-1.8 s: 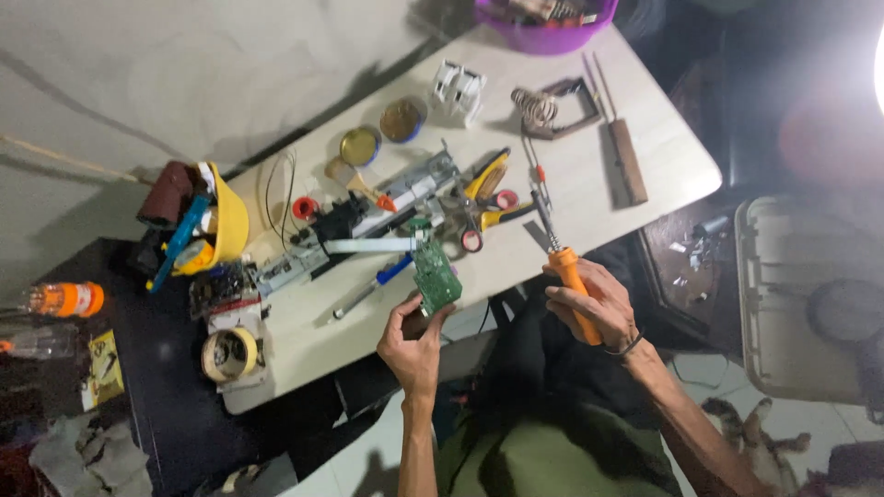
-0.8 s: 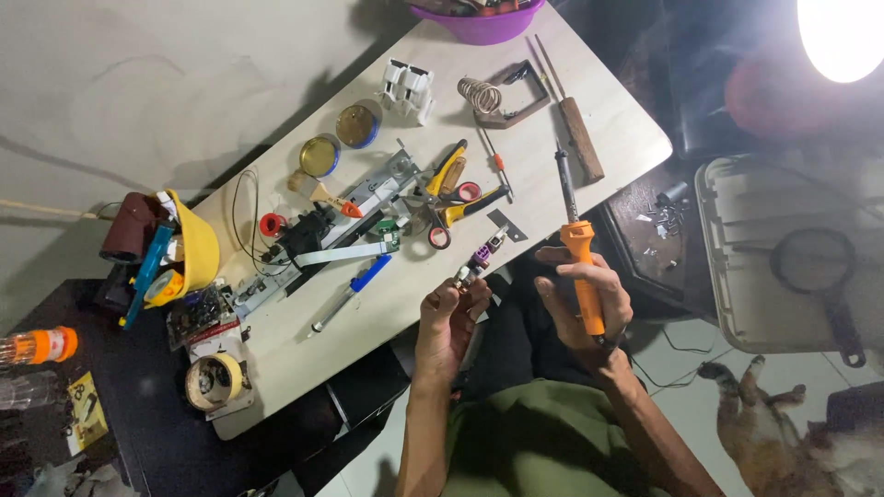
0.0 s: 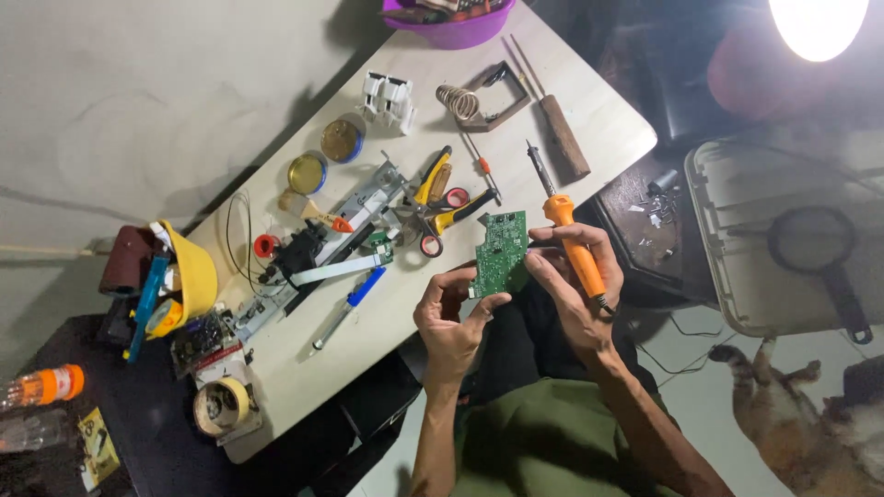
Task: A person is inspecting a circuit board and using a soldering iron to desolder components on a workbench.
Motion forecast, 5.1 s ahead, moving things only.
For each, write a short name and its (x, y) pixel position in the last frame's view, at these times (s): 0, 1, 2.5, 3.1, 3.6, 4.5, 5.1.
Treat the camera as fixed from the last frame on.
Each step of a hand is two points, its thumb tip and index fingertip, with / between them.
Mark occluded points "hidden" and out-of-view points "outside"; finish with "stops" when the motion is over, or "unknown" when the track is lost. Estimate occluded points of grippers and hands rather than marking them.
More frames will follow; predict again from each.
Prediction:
green circuit board: (501, 254) (506, 197) (491, 166) (500, 178) (508, 180) (516, 187) (518, 188)
orange soldering iron: (562, 218) (595, 179) (614, 196) (560, 174) (563, 181) (615, 244) (584, 199)
left hand: (505, 298)/(470, 274) (506, 241)/(491, 216) (465, 189)/(481, 183) (490, 214)/(486, 203) (520, 213)/(510, 219) (523, 216)/(510, 213) (535, 213)/(504, 223)
right hand: (531, 258)/(557, 231) (565, 208)/(581, 187) (574, 228)/(596, 207) (514, 213)/(538, 186) (520, 213)/(542, 190) (657, 277)/(625, 229) (533, 239)/(561, 216)

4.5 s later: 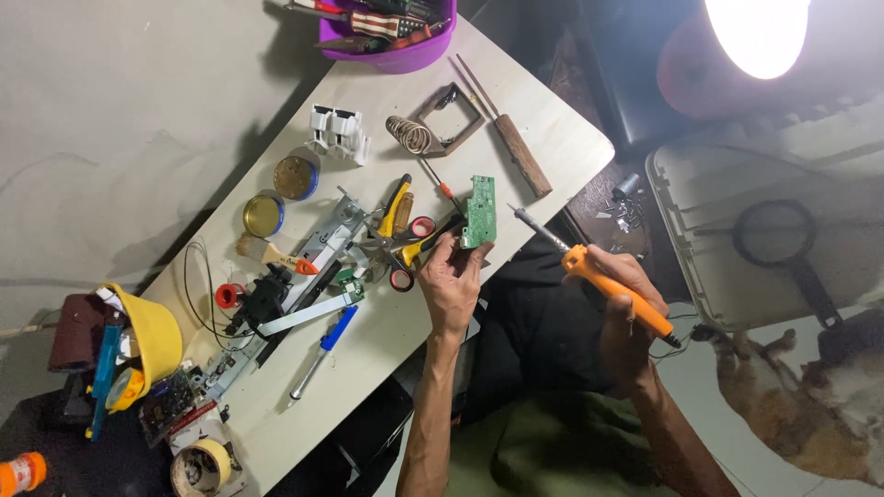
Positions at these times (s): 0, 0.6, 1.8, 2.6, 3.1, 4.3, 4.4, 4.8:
orange soldering iron: (586, 268) (550, 224) (531, 214) (524, 213) (525, 213) (529, 223) (529, 225) (530, 234)
left hand: (491, 242)/(478, 240) (503, 240)/(473, 252) (495, 248)/(481, 243) (492, 251)/(477, 235) (496, 251)/(475, 236) (472, 244)/(477, 231) (472, 248)/(474, 235) (455, 258)/(451, 251)
right hand: (630, 303)/(595, 248) (503, 269)/(529, 244) (490, 253)/(510, 227) (489, 256)/(500, 227) (494, 254)/(503, 227) (494, 260)/(505, 235) (496, 261)/(506, 236) (507, 260)/(508, 246)

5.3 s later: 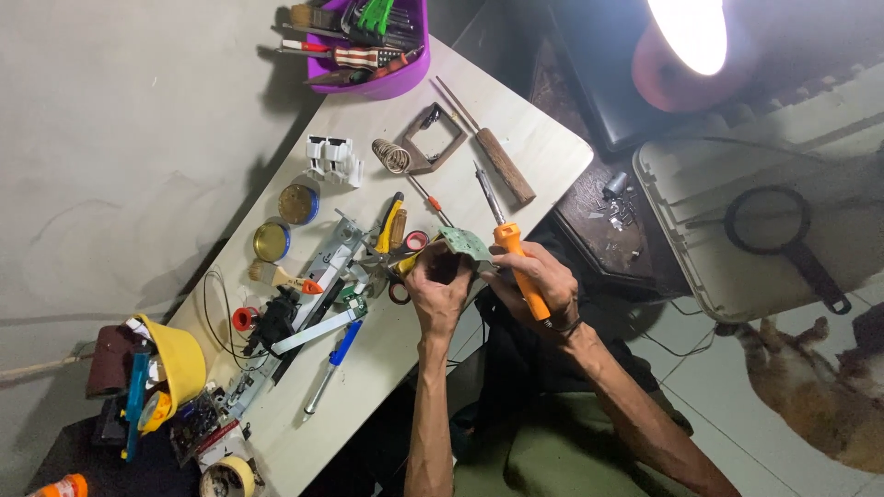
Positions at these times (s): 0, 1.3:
orange soldering iron: (511, 243) (555, 255)
left hand: (465, 255)/(448, 248) (444, 265)/(447, 271)
right hand: (486, 276)/(490, 258) (554, 270)/(559, 233)

